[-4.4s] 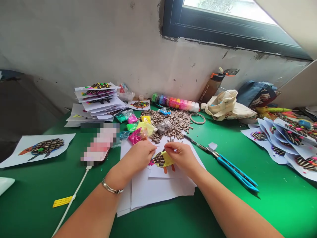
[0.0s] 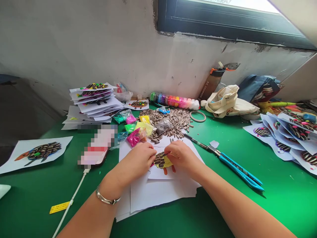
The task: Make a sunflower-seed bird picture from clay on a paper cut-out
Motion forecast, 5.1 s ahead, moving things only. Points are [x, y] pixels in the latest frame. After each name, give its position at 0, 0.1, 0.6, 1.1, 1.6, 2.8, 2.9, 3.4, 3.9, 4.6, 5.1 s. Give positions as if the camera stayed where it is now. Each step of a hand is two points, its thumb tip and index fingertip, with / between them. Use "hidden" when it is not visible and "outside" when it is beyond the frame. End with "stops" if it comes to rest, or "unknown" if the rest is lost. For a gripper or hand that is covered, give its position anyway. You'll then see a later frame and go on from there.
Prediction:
striped sunflower seed: hidden hidden hidden hidden hidden [169, 151] [167, 154] [165, 158] [164, 158] hidden hidden
right hand: [173, 156]/[167, 158] [173, 155]/[167, 158] [169, 155]/[165, 161] [171, 155]/[170, 160] [167, 158]/[172, 165] [174, 151]/[171, 156] [174, 155]/[171, 162] [174, 159]/[170, 165] [173, 159]/[170, 167] [173, 157]/[172, 163] [170, 158]/[173, 168]

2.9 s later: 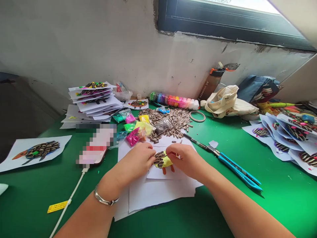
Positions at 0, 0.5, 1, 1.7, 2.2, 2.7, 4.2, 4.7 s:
striped sunflower seed: hidden hidden hidden hidden hidden hidden [173, 147] [169, 153]
left hand: [155, 156]/[154, 163] [155, 156]/[152, 164] [155, 156]/[152, 164] [156, 157]/[152, 164] [156, 158]/[152, 165] [156, 157]/[153, 165] [158, 170]/[160, 152] [159, 165]/[160, 152]
right hand: [173, 154]/[170, 161] [173, 159]/[169, 165] [173, 159]/[169, 166] [173, 156]/[171, 163] [169, 158]/[172, 167] [180, 144]/[176, 148] [179, 147]/[174, 149] [177, 154]/[171, 159]

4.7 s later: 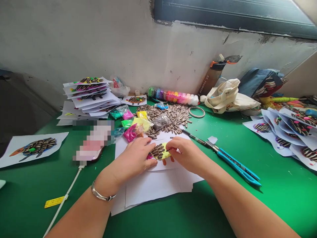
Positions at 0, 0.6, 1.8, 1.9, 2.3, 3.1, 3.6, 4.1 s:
right hand: [175, 151]/[169, 155] [175, 152]/[170, 158] [171, 151]/[168, 159] [173, 150]/[172, 158] [171, 152]/[172, 160] [173, 147]/[170, 153] [180, 133]/[176, 134] [177, 135]/[175, 139]

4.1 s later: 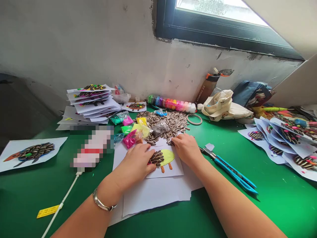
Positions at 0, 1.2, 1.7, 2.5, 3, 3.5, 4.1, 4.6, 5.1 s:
striped sunflower seed: hidden hidden [170, 143] [163, 161] [163, 163] [163, 163] hidden hidden hidden
right hand: [176, 142]/[174, 146] [172, 147]/[170, 148] [173, 146]/[170, 146] [170, 163]/[163, 171] [168, 163]/[163, 172] [173, 160]/[171, 166] [168, 163]/[164, 172] [172, 145]/[172, 150] [171, 145]/[168, 147]

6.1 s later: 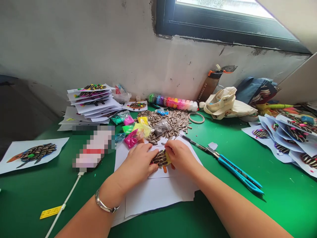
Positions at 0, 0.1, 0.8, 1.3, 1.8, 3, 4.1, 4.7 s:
right hand: [169, 148]/[167, 153] [169, 149]/[167, 153] [170, 151]/[171, 157] [171, 145]/[168, 149] [165, 144]/[166, 150] [171, 153]/[167, 158] [168, 152]/[163, 158] [169, 150]/[165, 154]

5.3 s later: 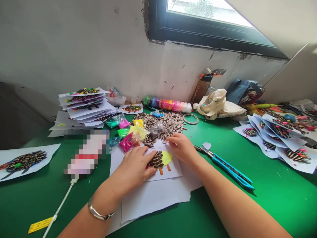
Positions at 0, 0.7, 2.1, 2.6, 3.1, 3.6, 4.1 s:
right hand: [171, 141]/[165, 142] [167, 143]/[166, 145] [172, 141]/[165, 139] [170, 153]/[167, 155] [170, 156]/[165, 162] [169, 157]/[169, 164] [168, 156]/[166, 160]

